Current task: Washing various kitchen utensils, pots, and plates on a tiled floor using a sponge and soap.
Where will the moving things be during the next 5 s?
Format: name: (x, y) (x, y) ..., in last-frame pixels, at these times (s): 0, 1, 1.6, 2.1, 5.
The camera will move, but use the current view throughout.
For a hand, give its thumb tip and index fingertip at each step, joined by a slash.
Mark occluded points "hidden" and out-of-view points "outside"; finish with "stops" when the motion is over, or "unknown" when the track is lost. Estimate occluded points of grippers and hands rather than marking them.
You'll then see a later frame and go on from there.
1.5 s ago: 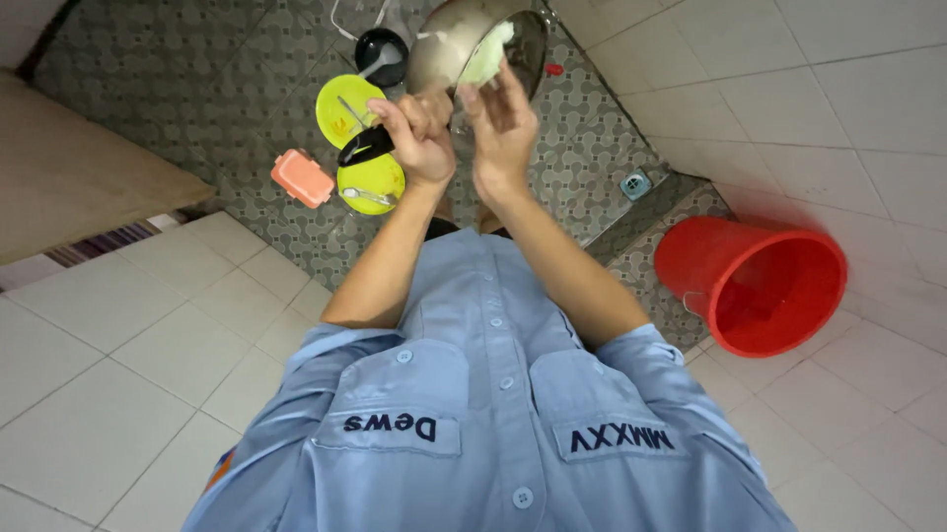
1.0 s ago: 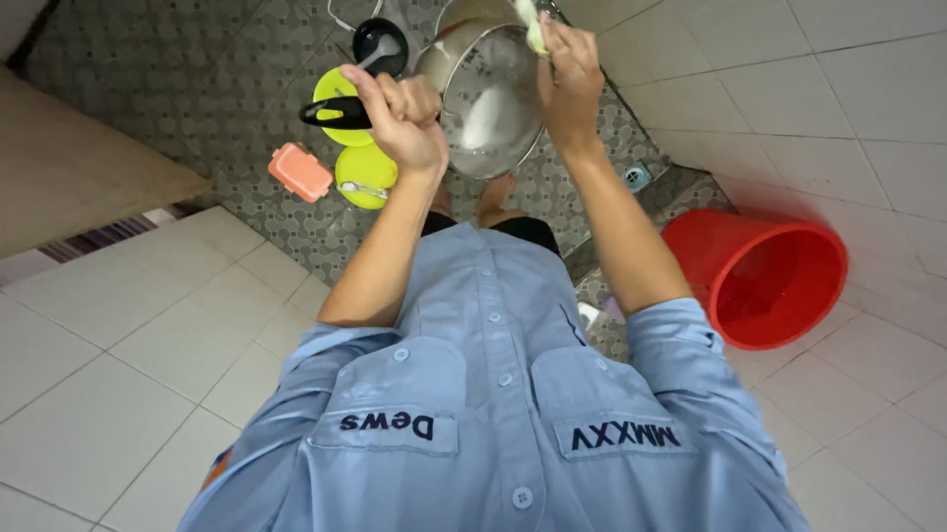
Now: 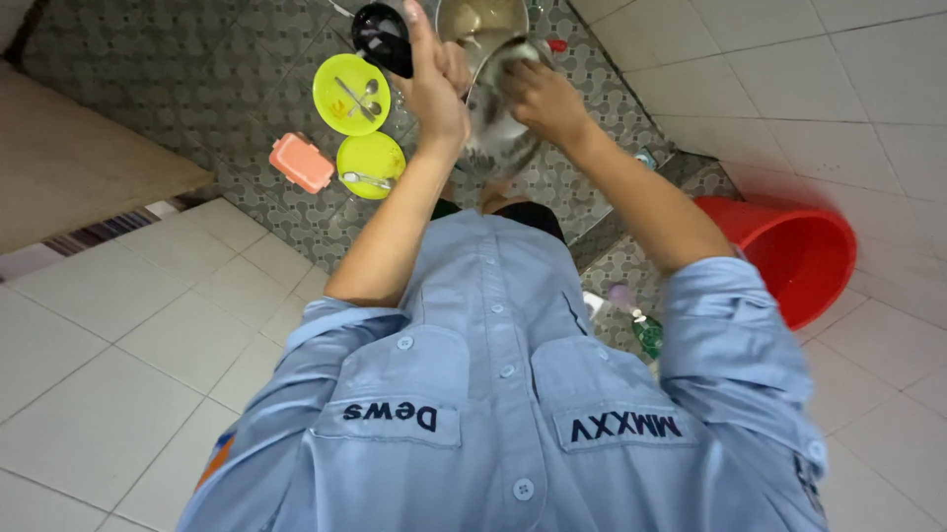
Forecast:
steel saucepan with black handle: (500, 106) (504, 78) (490, 78) (484, 106) (547, 45)
light green sponge: (518, 62) (514, 136) (499, 28) (488, 47) hidden
left hand: (408, 22)/(428, 74) (341, 4)/(381, 48) (354, 28)/(398, 72) (396, 11)/(409, 60) (490, 115)/(469, 132)
right hand: (516, 103)/(500, 90) (481, 171)/(510, 134) (510, 56)/(516, 16) (483, 60)/(474, 30) outside

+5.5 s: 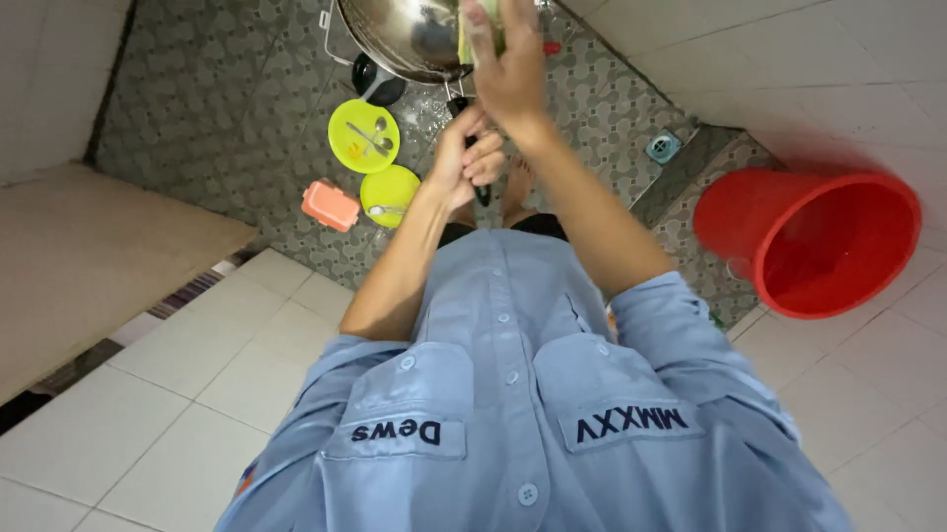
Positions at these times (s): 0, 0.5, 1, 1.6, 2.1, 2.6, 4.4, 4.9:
steel saucepan with black handle: (414, 30) (463, 51) (438, 29) (501, 58) (540, 95) (529, 89) (469, 6) (497, 30)
light green sponge: (476, 30) (476, 22) (475, 13) outside outside (573, 18) hidden hidden
left hand: (473, 96)/(471, 130) (484, 127)/(468, 156) (472, 130)/(455, 161) (470, 141)/(455, 173) (460, 173)/(435, 191) (470, 160)/(455, 179) (461, 79)/(481, 94) (466, 113)/(463, 149)

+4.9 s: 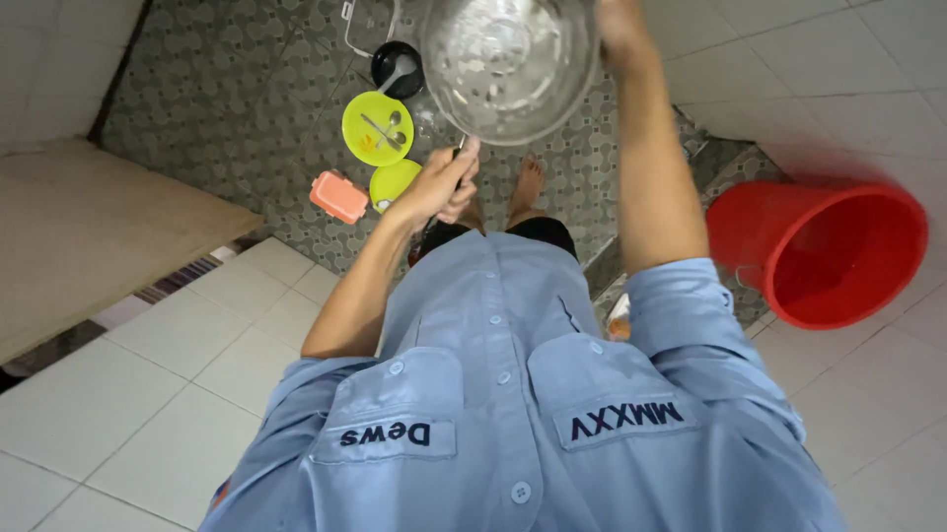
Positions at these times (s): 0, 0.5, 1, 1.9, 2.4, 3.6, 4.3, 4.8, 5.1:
steel saucepan with black handle: (506, 62) (474, 46) (524, 75) (517, 64) (503, 78) (506, 72) (492, 53) (474, 67) (469, 74)
light green sponge: hidden (587, 50) hidden hidden hidden (520, 49) (508, 48) hidden hidden
left hand: (471, 138)/(465, 172) (465, 118)/(458, 159) (504, 160)/(492, 179) (503, 163)/(490, 174) (494, 165)/(482, 171) (499, 166)/(488, 169) (494, 156)/(485, 161) (489, 162)/(480, 169) (480, 166)/(472, 176)
right hand: outside (634, 37)/(606, 25) (489, 67)/(485, 30) (516, 103)/(512, 65) (470, 119)/(464, 91) (505, 90)/(511, 67) (508, 48)/(511, 56) (491, 79)/(486, 55) (485, 111)/(473, 93)

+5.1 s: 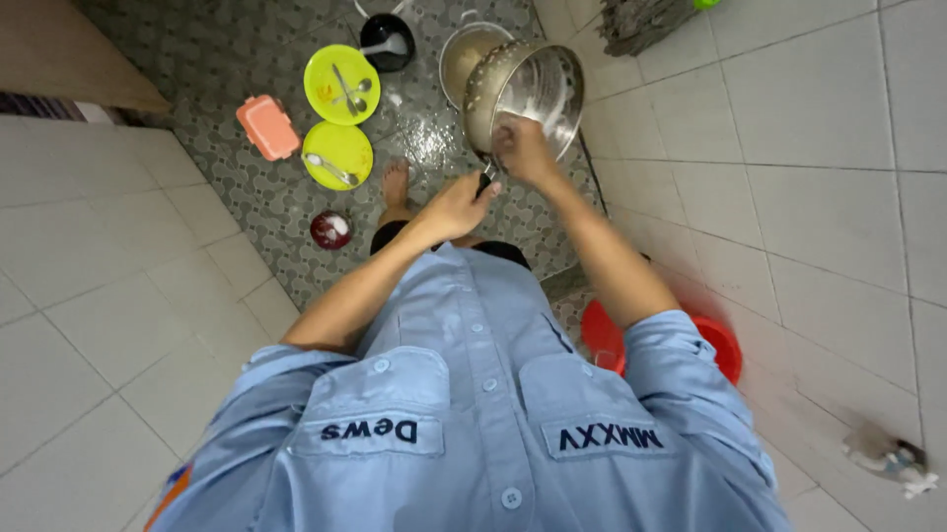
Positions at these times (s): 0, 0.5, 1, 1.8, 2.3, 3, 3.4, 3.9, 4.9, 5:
steel saucepan with black handle: (524, 100) (524, 87) (506, 84) (526, 84) (521, 82) (546, 121) (540, 125) (524, 156) (396, 89) (395, 79)
light green sponge: hidden hidden (505, 119) (497, 130) (517, 121) (556, 113) hidden hidden (491, 52) (491, 52)
left hand: (498, 184)/(482, 189) (500, 181)/(485, 185) (480, 169)/(466, 175) (496, 176)/(483, 174) (486, 179)/(472, 166) (503, 184)/(486, 183) (500, 185)/(488, 181) (493, 218)/(485, 205) (407, 141)/(400, 147) (411, 121)/(404, 126)
right hand: (508, 134)/(503, 113) (516, 103)/(517, 84) (498, 143)/(495, 138) (527, 112)/(498, 109) (570, 118)/(515, 116) (535, 155)/(550, 109) (524, 150)/(509, 143) (566, 108)/(568, 89) (488, 140)/(485, 133) (482, 118)/(488, 110)

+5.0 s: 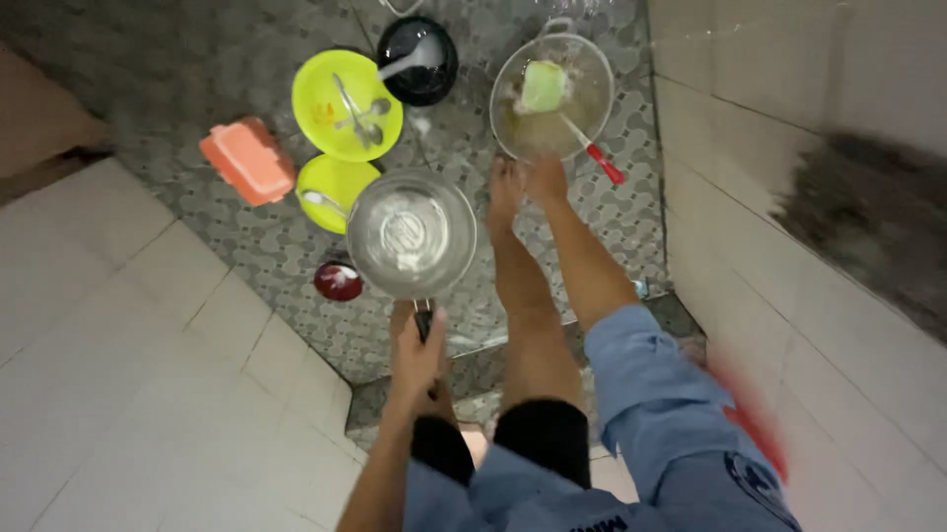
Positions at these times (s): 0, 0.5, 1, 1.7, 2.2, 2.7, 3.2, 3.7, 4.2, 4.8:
steel saucepan with black handle: (411, 233) (440, 215) (427, 206) (503, 207) (538, 181) (527, 195) (527, 207) (601, 242) (642, 279) (639, 308)
light green sponge: (543, 86) (558, 60) (600, 2) (671, 224) (576, 323) (639, 242) (654, 277) (677, 330) (704, 380) (668, 287)
left hand: (440, 311)/(429, 305) (461, 286)/(458, 300) (444, 277)/(441, 290) (472, 291)/(453, 297) (483, 248)/(464, 233) (493, 243)/(483, 225) (503, 252)/(494, 245) (545, 286)/(538, 269) (567, 304)/(559, 283) (571, 289)/(570, 285)
right hand: (525, 163)/(532, 149) (565, 74)/(585, 71) outside/(603, 11) (653, 189)/(635, 193) (547, 302)/(563, 302) (603, 224)/(613, 228) (615, 229)/(619, 232) (644, 293)/(650, 289) (651, 300)/(675, 295) (636, 243)/(647, 232)

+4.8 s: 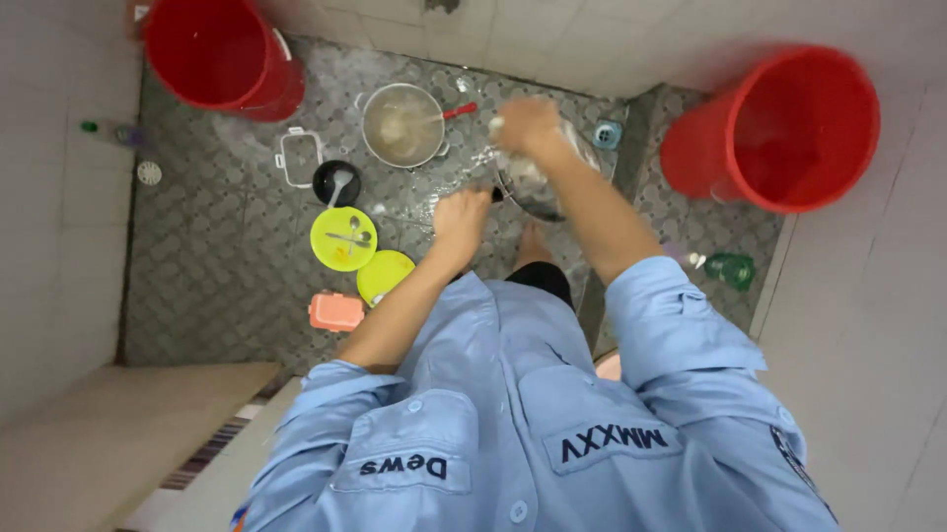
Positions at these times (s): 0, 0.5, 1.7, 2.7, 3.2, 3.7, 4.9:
steel saucepan with black handle: (545, 174) (517, 121) (395, 136) (309, 196) (311, 184) (336, 168) (327, 164)
light green sponge: (499, 129) (491, 129) (453, 169) (403, 194) (414, 182) (408, 176) (413, 182)
left hand: (474, 203)/(477, 204) (472, 193)/(455, 193) (466, 248)/(454, 235) (318, 238)/(306, 240) (302, 223)/(299, 205) (317, 205)/(315, 183) (296, 200)/(293, 186)
right hand: (499, 140)/(506, 129) (502, 135)/(498, 113) (424, 183)/(441, 187) (384, 208)/(388, 184) (389, 203)/(400, 187) (398, 198)/(406, 172) (392, 203)/(394, 183)

